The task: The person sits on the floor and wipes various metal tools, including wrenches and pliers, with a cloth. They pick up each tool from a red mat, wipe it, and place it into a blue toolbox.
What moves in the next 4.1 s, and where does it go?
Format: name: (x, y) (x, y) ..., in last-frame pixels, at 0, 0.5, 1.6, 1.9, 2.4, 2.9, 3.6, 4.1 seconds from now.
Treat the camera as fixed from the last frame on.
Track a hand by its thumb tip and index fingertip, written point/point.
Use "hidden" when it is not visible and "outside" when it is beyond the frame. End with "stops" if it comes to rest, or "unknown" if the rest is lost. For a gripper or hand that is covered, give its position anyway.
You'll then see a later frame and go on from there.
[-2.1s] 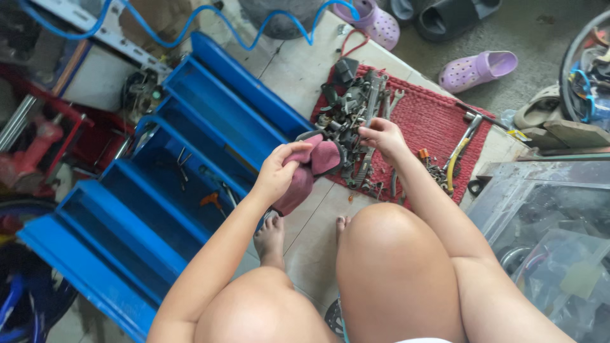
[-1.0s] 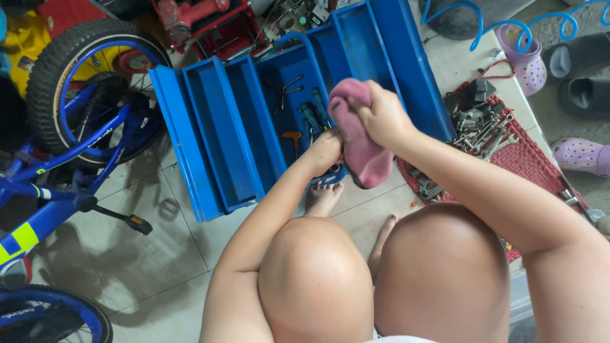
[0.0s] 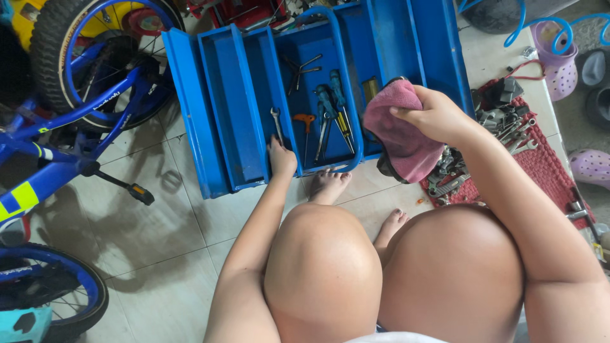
pink and grey cloth: (402, 131) (417, 151) (423, 150) (432, 148) (463, 160) (465, 156) (444, 130) (416, 122)
short silver combination wrench: hidden hidden hidden hidden (517, 150) (517, 153) (436, 97) hidden
left hand: (281, 145)/(272, 131) (323, 138)/(318, 130) (293, 125)/(286, 113) (445, 135)/(441, 108) (478, 162)/(475, 141) (477, 154)/(472, 128) (442, 103)/(444, 113) (404, 136)/(412, 138)
right hand: (393, 112)/(392, 97) (400, 137)/(399, 119) (408, 134)/(405, 114) (437, 104)/(429, 94) (508, 164)/(513, 168) (503, 161)/(507, 166) (445, 141)/(455, 122) (416, 124)/(429, 96)

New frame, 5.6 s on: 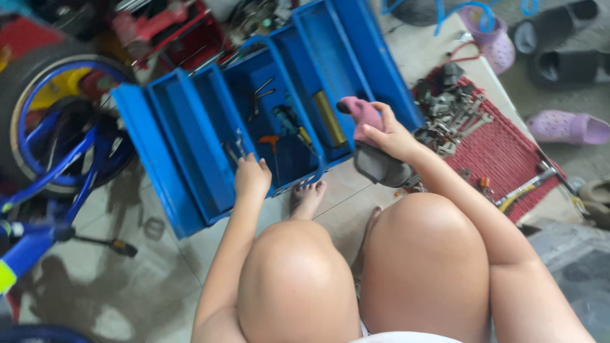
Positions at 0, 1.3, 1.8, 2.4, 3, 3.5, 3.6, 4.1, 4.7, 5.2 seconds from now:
pink and grey cloth: (372, 141) (402, 135) (404, 133) (382, 120) (401, 88) (395, 102) (397, 104) (379, 135) (388, 129) (567, 84)
steel open-ended wrench: (475, 126) (480, 129) (498, 104) (369, 112) (368, 101) (367, 92) (369, 97) (236, 145) hidden hidden
left hand: (263, 158)/(253, 151) (408, 140)/(403, 118) (404, 127)/(416, 113) (368, 104)/(373, 115) (376, 117)/(379, 115) (379, 112)/(385, 101) (376, 111)/(385, 107) (240, 140)/(241, 130) (260, 148)/(247, 133) (439, 150)/(442, 145)
right hand: (363, 128)/(369, 102) (457, 139)/(473, 144) (476, 119)/(476, 116) (380, 148)/(387, 105) (385, 102)/(396, 82) (379, 135)/(388, 102) (377, 138)/(387, 105) (378, 149)/(380, 110) (395, 132)/(396, 104) (541, 133)/(557, 121)

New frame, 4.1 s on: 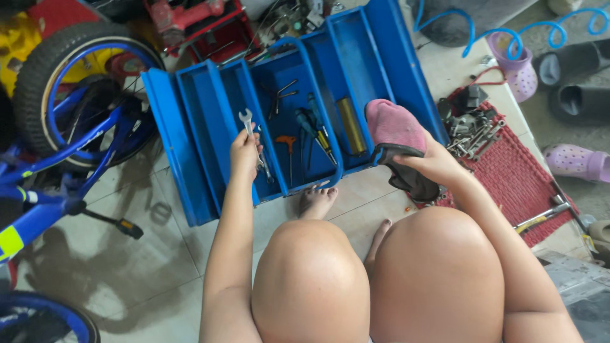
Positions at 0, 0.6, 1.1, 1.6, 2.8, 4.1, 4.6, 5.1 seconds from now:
pink and grey cloth: (398, 145) (408, 141) (595, 121) (525, 192) (469, 173) (466, 163) (437, 146) (434, 148)
T-handle socket wrench: (575, 211) (575, 211) (575, 211) (575, 211) (575, 211) (548, 155) (445, 105) (446, 102)
left hand: (256, 130)/(259, 121) (274, 142)/(264, 125) (457, 168)/(460, 164) (483, 199)/(517, 166) (471, 176)/(476, 160) (467, 165)/(466, 146) (452, 108)/(447, 93) (452, 118)/(452, 107)
right hand: (395, 159)/(402, 120) (416, 145)/(420, 117) (561, 167)/(579, 157) (568, 182)/(578, 174) (529, 224)/(534, 228) (527, 184)/(531, 179) (437, 167)/(434, 168) (447, 162)/(445, 172)

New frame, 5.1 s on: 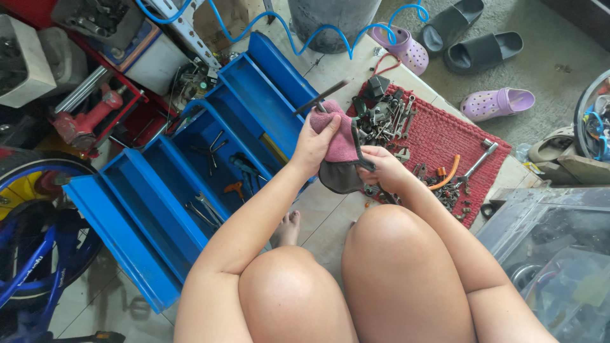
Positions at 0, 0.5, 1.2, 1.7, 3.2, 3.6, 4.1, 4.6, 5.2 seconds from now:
pink and grey cloth: (338, 148) (337, 147) (327, 133) (319, 134) (330, 166) (296, 134) (292, 160) (227, 215) (229, 224)
T-handle socket wrench: (324, 109) (320, 112) (304, 100) (280, 98) (337, 128) (343, 136) (303, 163) (222, 179) (214, 161)
left hand: (337, 118)/(334, 109) (329, 117)/(330, 113) (319, 110)/(315, 105) (311, 111)/(308, 104) (301, 111)/(308, 106) (288, 118)/(285, 110) (276, 143)/(274, 130) (198, 207)/(192, 200) (210, 217)/(203, 209)
right hand: (359, 152)/(362, 162) (361, 153)/(358, 143) (355, 153)/(357, 146) (359, 157)/(358, 160) (354, 138)/(355, 131) (362, 141)/(363, 136) (337, 164)/(337, 154) (263, 178)/(275, 184) (238, 184)/(240, 180)

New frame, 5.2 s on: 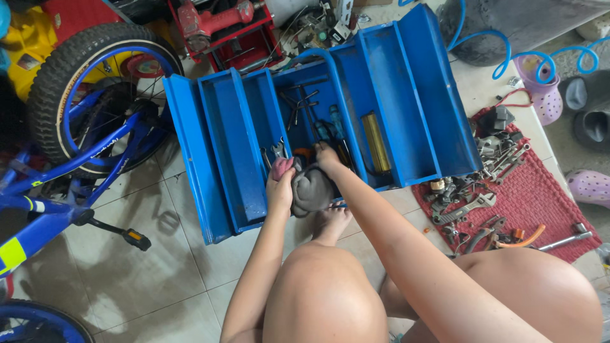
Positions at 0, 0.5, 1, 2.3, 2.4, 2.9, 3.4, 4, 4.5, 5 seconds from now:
pink and grey cloth: (305, 185) (325, 177) (461, 207) (477, 201) (476, 204) (458, 203) (444, 189) (448, 265) (461, 235) (527, 220)
slim silver combination wrench: hidden hidden hidden (517, 168) (518, 167) (545, 183) (477, 229) (440, 211) (450, 199) (460, 187)
left hand: (292, 169)/(286, 157) (306, 152)/(304, 143) (448, 188)/(450, 180) (475, 201)/(477, 181) (474, 202)/(476, 182) (457, 195)/(456, 182) (442, 191)/(437, 176) (453, 250)/(450, 224) (434, 246)/(440, 234) (444, 238)/(442, 239)
right hand: (314, 147)/(316, 144) (325, 145)/(322, 140) (461, 199)/(460, 183) (502, 185)/(505, 187) (504, 185)/(507, 184) (545, 196)/(546, 200) (564, 240)/(558, 227) (455, 275)/(449, 230) (477, 232)/(501, 205) (573, 206)/(536, 180)

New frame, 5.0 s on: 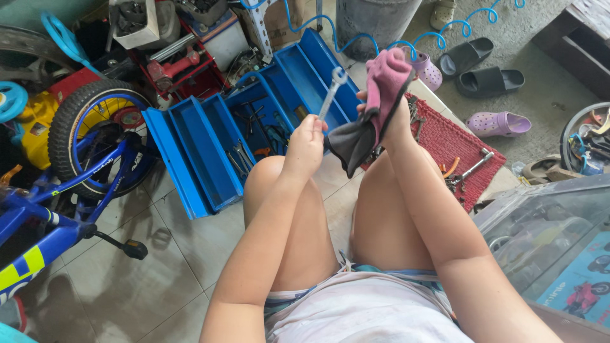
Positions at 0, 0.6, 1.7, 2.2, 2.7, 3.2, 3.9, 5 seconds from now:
pink and grey cloth: (376, 107) (333, 130) (327, 124) (306, 131) (285, 127) (290, 128) (394, 128) (410, 137)
slim silver combination wrench: (329, 98) (310, 102) (310, 103) (261, 104) (222, 155) (240, 162) stops
left hand: (321, 121)/(326, 128) (308, 108)/(315, 102) (312, 109)/(311, 104) (258, 108)/(263, 101) (229, 159)/(232, 160) (254, 154)/(245, 145) (405, 93)/(392, 89) (413, 133)/(407, 127)
right hand: (388, 84)/(369, 81) (329, 128)/(328, 119) (322, 132)/(322, 120) (301, 131)/(299, 111) (281, 123)/(281, 106) (289, 127)/(289, 106) (413, 105)/(411, 106) (421, 132)/(422, 137)

